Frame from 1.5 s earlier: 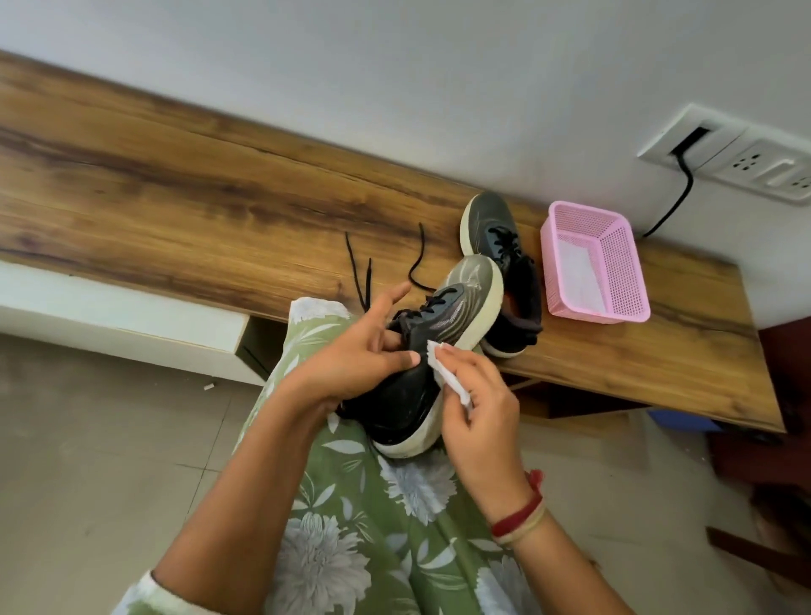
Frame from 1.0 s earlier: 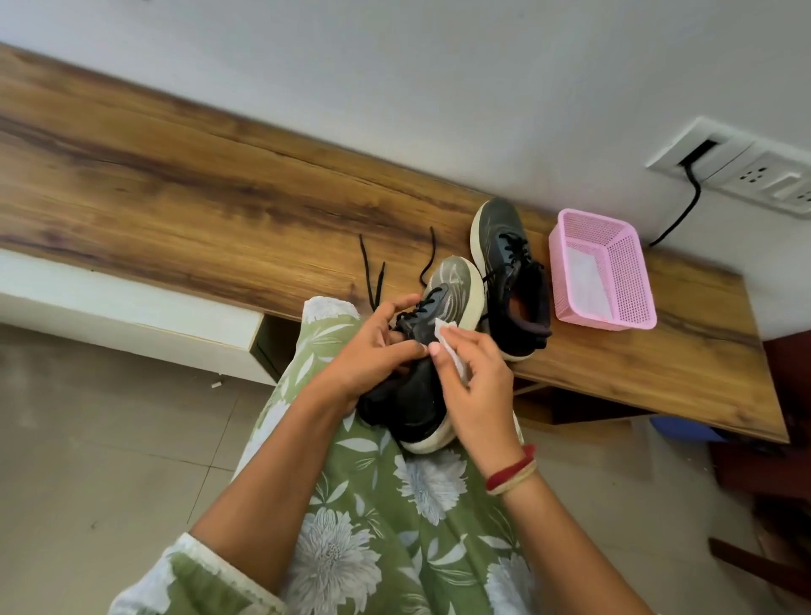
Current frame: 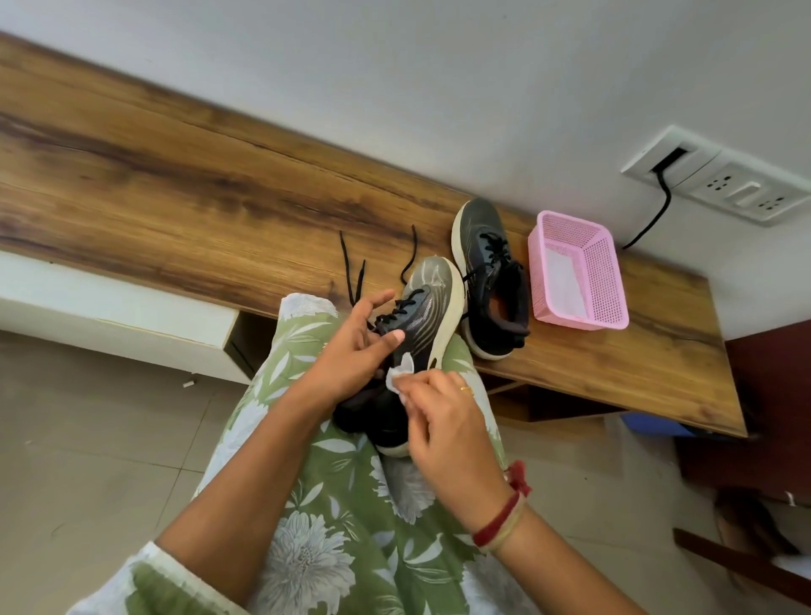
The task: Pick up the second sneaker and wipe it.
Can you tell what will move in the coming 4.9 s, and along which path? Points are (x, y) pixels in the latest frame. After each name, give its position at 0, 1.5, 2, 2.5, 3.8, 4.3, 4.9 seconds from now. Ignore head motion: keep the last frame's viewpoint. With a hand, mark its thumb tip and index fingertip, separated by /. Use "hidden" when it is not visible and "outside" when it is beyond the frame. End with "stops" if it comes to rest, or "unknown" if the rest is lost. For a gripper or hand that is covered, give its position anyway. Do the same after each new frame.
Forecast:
white tissue wipe: (402, 373) (426, 369) (419, 354) (447, 319) (439, 311) (438, 306) (463, 323)
left hand: (401, 331)/(400, 292) (395, 329)/(405, 291) (384, 347)/(406, 296) (393, 337)/(415, 296) (389, 338)/(407, 304) stops
right hand: (414, 396)/(395, 381) (424, 366)/(409, 364) (423, 362)/(409, 353) (449, 319)/(434, 309) (437, 309)/(430, 298) (449, 304)/(434, 293) (461, 319)/(449, 307)

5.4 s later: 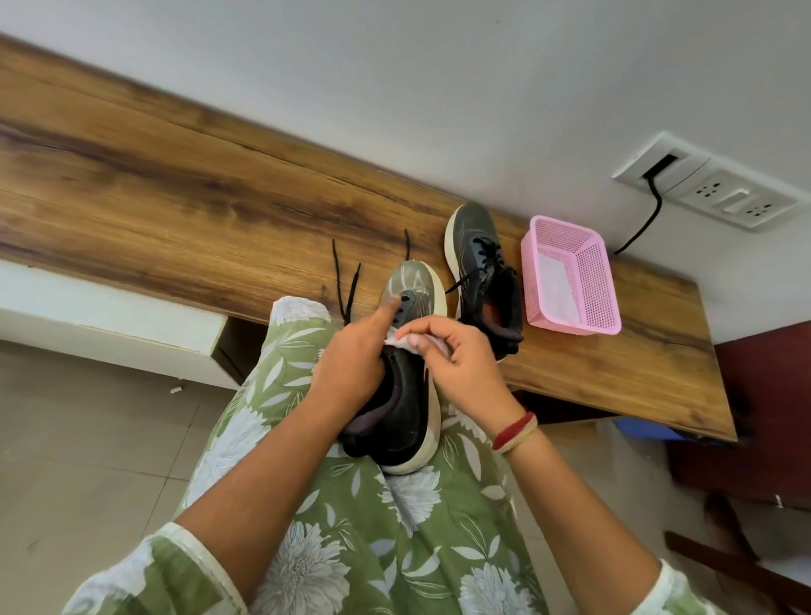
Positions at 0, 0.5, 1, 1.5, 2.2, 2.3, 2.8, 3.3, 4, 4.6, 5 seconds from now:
black and grey sneaker: (403, 364) (399, 365) (401, 363) (400, 363) (403, 363) (401, 366) (402, 366) (401, 365) (403, 353) (358, 308) (387, 321)
white tissue wipe: (411, 342) (408, 348) (402, 329) (396, 334) (407, 305) (403, 322) (406, 333) (402, 338) (440, 405) (521, 396) (492, 373)
left hand: (383, 341)/(400, 288) (373, 344)/(389, 299) (379, 340)/(392, 298) (381, 341)/(394, 308) (386, 334)/(399, 291) (382, 338)/(398, 292) (382, 340)/(400, 293) (378, 344)/(396, 294) (381, 328)/(416, 285) (369, 267)/(392, 307) (400, 288)/(423, 278)
right hand: (416, 332)/(397, 330) (419, 360)/(401, 348) (419, 349)/(399, 331) (425, 356)/(397, 334) (433, 324)/(410, 310) (427, 334)/(403, 325) (428, 344)/(405, 334) (426, 353)/(401, 335) (460, 402)/(439, 382) (526, 377)/(524, 360) (497, 362)/(493, 347)

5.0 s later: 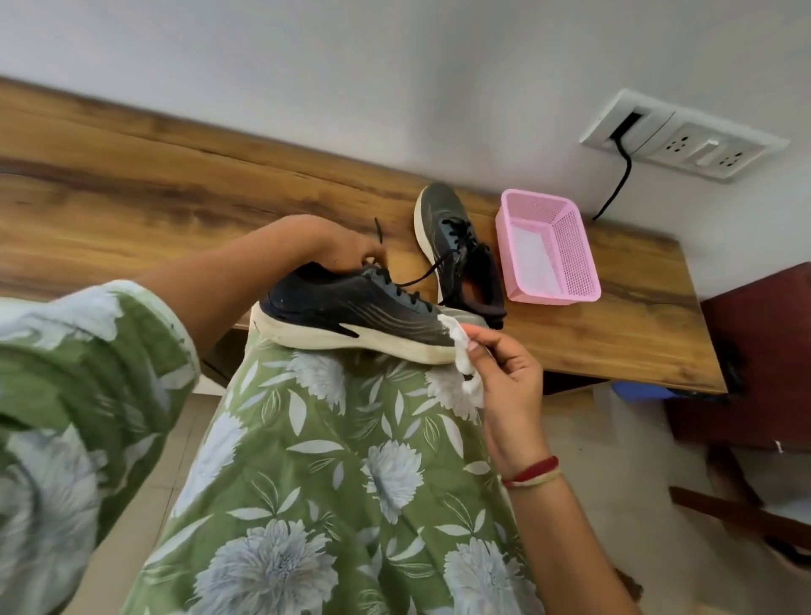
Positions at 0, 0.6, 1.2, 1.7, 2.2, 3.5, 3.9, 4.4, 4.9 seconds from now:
black and grey sneaker: (361, 313) (375, 317) (364, 386) (368, 390) (369, 394) (363, 392) (359, 382) (356, 375) (352, 378)
white tissue wipe: (464, 354) (475, 334) (497, 360) (449, 366) (474, 371) (399, 415) (404, 368) (351, 374) (357, 380)
left hand: (369, 279)/(393, 266) (421, 317)/(390, 274) (420, 340)/(374, 342) (418, 336)/(354, 345) (431, 351)/(410, 331) (426, 333)/(416, 329) (415, 291)/(407, 326) (411, 279)/(405, 325) (411, 286)/(403, 331)
right hand: (468, 342)/(462, 327) (479, 330)/(475, 311) (506, 356)/(492, 332) (459, 397)/(442, 376) (490, 380)/(475, 368) (395, 408)/(397, 405) (397, 391)/(385, 372) (364, 405)/(342, 377) (387, 399)/(363, 375)

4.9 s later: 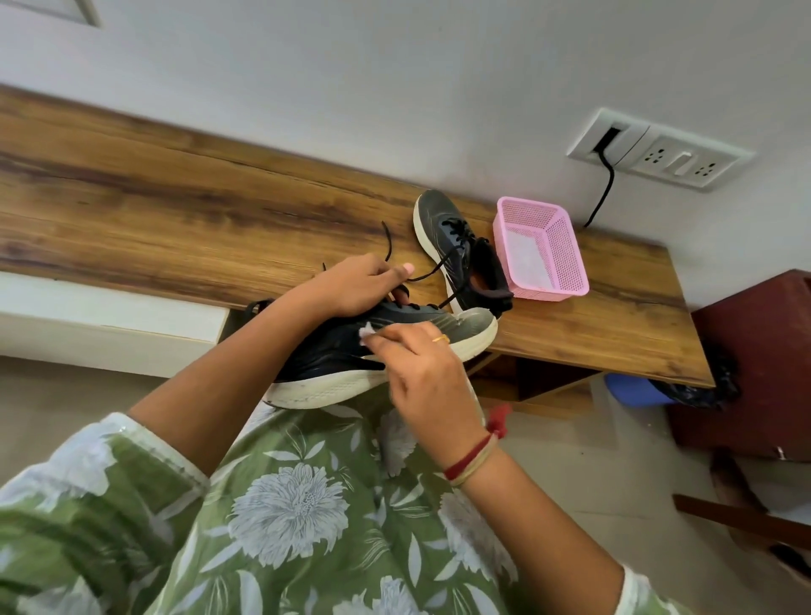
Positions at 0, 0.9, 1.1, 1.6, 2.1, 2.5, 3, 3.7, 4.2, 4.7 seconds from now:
black and grey sneaker: (362, 342) (372, 348) (375, 347) (388, 319) (400, 287) (407, 306) (407, 304) stops
white tissue wipe: (367, 334) (451, 328) (503, 324) (489, 336) (494, 324) (493, 334) (475, 321) (451, 327) (454, 330) (453, 320)
left hand: (414, 262)/(407, 304) (434, 297)/(416, 317) (437, 311)/(418, 316) (401, 317)/(407, 285) (420, 283)/(437, 268) (423, 302)/(448, 281) (453, 314)/(429, 295) (434, 312)/(426, 289) (438, 306)/(423, 291) (436, 305)/(425, 288)
right hand: (393, 347)/(373, 332) (461, 348)/(449, 335) (516, 338)/(502, 321) (500, 337)/(488, 322) (501, 320)/(491, 307) (497, 322)/(490, 310) (474, 322)/(467, 317) (454, 332)/(446, 314) (440, 327)/(452, 318) (434, 315)/(444, 318)

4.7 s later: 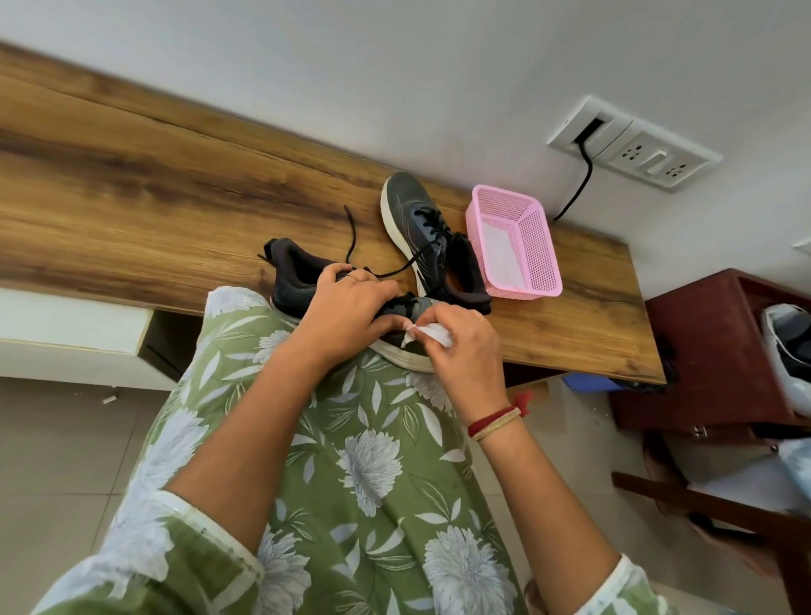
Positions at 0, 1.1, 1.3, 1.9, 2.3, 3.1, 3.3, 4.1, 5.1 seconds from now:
white tissue wipe: (431, 334) (428, 335) (435, 331) (445, 339) (417, 342) (460, 350) (430, 353) (440, 351) (437, 338)
left hand: (411, 314)/(397, 291) (411, 309)/(394, 292) (412, 307)/(397, 289) (412, 307)/(399, 288) (410, 308)/(396, 289) (411, 307)/(400, 289) (410, 309)/(397, 292) (420, 319)/(391, 307) (412, 325)/(390, 313)
right hand: (410, 327)/(421, 332) (410, 335)/(418, 333) (424, 326)/(430, 326) (447, 332)/(447, 333) (405, 330)/(409, 333) (453, 346)/(453, 345) (420, 346)/(421, 346) (439, 335)/(437, 335) (428, 324)/(427, 329)

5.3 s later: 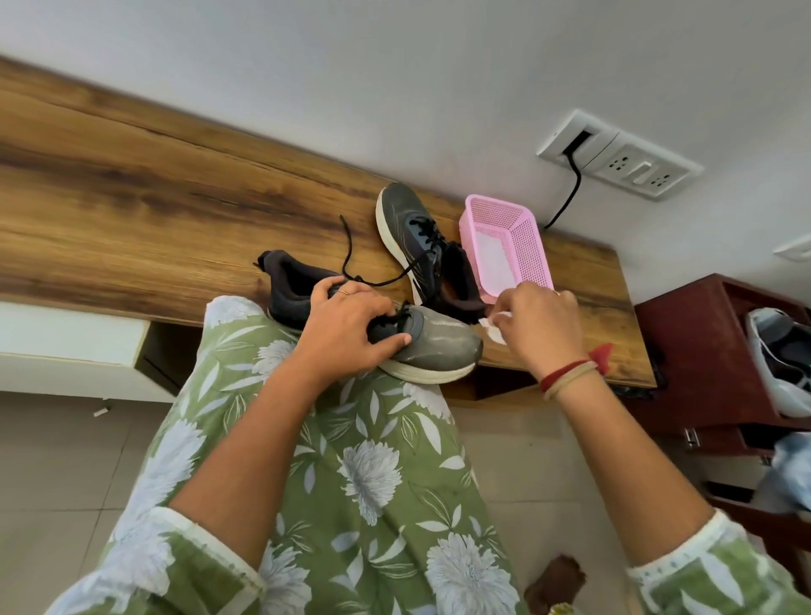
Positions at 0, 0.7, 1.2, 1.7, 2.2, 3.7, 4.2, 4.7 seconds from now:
black and grey sneaker: (371, 323) (355, 309) (352, 307) (356, 306) (356, 304) (355, 299) (352, 296) (356, 302)
white tissue wipe: (495, 330) (438, 335) (418, 353) (422, 303) (444, 308) (402, 330) (401, 333) (408, 346)
left hand: (411, 332)/(391, 320) (387, 291)/(365, 300) (401, 322)/(367, 310) (400, 359)/(379, 297) (389, 340)/(376, 307) (382, 301)/(379, 293) (377, 304)/(373, 297) (379, 306)/(374, 300)
right hand: (500, 304)/(496, 309) (439, 318)/(435, 323) (414, 354)/(411, 343) (426, 296)/(420, 298) (446, 299)/(438, 295) (395, 323)/(395, 326) (391, 323)/(394, 327) (398, 335)/(398, 338)

